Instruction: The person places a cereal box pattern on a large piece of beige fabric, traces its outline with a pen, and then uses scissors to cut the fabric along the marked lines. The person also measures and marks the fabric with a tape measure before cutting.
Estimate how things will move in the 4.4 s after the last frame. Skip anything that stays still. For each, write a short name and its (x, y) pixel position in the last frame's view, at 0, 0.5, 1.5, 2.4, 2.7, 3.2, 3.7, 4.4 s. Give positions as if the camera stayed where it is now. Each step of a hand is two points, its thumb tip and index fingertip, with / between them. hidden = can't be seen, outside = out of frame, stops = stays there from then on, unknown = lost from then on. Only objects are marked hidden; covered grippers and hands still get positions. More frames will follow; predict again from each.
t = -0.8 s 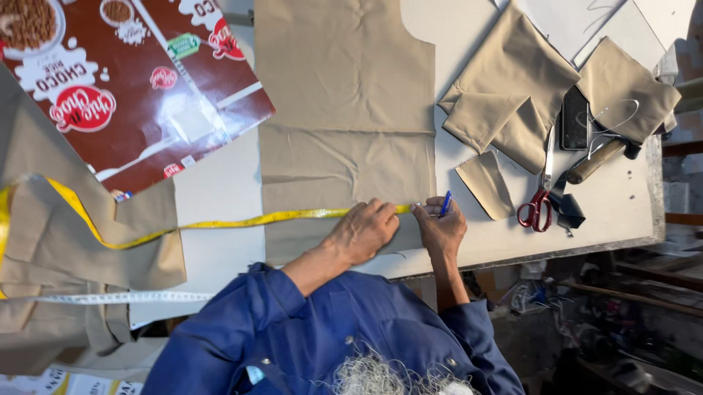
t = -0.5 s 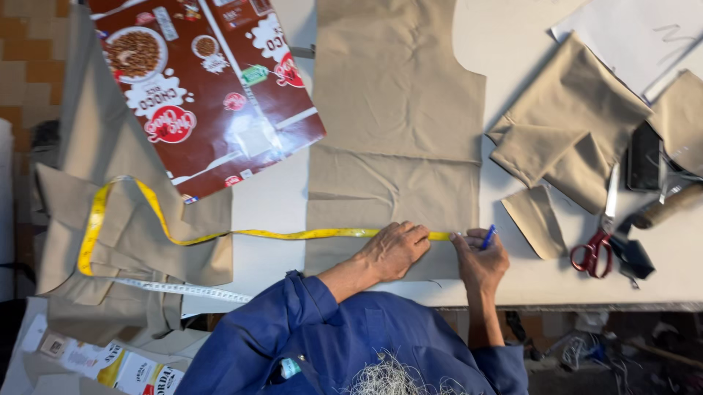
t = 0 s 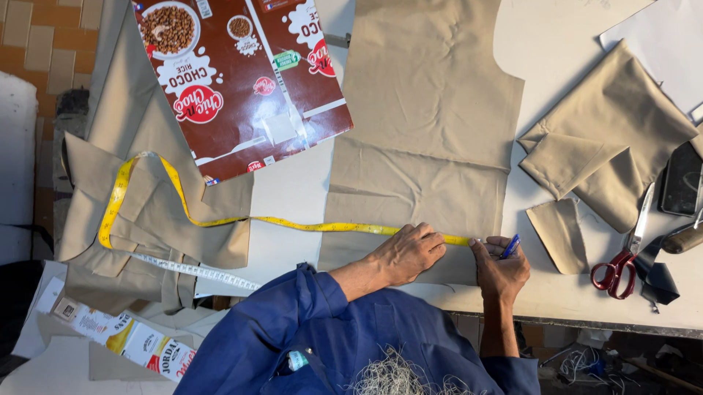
yellow tape measure: (198, 223) (199, 224) (201, 225) (200, 226) (200, 226) (201, 226) (207, 225) (215, 227)
blue pen: (510, 247) (511, 248) (511, 253) (513, 255) (514, 255) (514, 254) (507, 251) (497, 293)
left hand: (427, 256)/(436, 253) (425, 258)/(430, 256) (345, 223)/(334, 224) (345, 221)/(334, 221) (346, 222)/(334, 223) (345, 223)/(333, 221) (448, 258)/(466, 250) (451, 259)/(478, 245)
right hand: (473, 240)/(489, 243) (472, 242)/(490, 244) (474, 243)/(489, 245) (476, 244)/(490, 246) (476, 244)/(490, 246) (476, 243)/(491, 244) (480, 242)/(496, 246) (491, 267)/(495, 262)

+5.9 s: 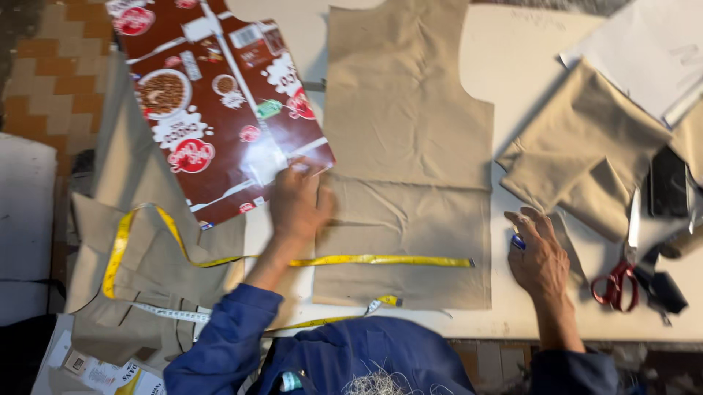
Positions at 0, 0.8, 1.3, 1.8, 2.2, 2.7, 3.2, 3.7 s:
brown cereal box pattern: (220, 99) (215, 76) (401, 165) (380, 159) (375, 166) (369, 171) stops
yellow tape measure: (200, 264) (189, 267) (185, 255) stops
blue pen: (517, 241) (383, 294) (522, 304) (487, 296) (475, 298) (471, 318) stops
left hand: (327, 193)/(321, 170) (193, 128)/(179, 96) (382, 215)/(372, 189) (365, 218)/(347, 199) (362, 218)/(347, 197) (357, 222)/(342, 198) stops
right hand: (523, 244)/(516, 218) (381, 304)/(381, 285) (496, 294)/(483, 289) (470, 295)/(476, 292) (459, 297)/(468, 295) (458, 314)/(464, 300) (462, 318)/(464, 304) (460, 320)/(461, 304)

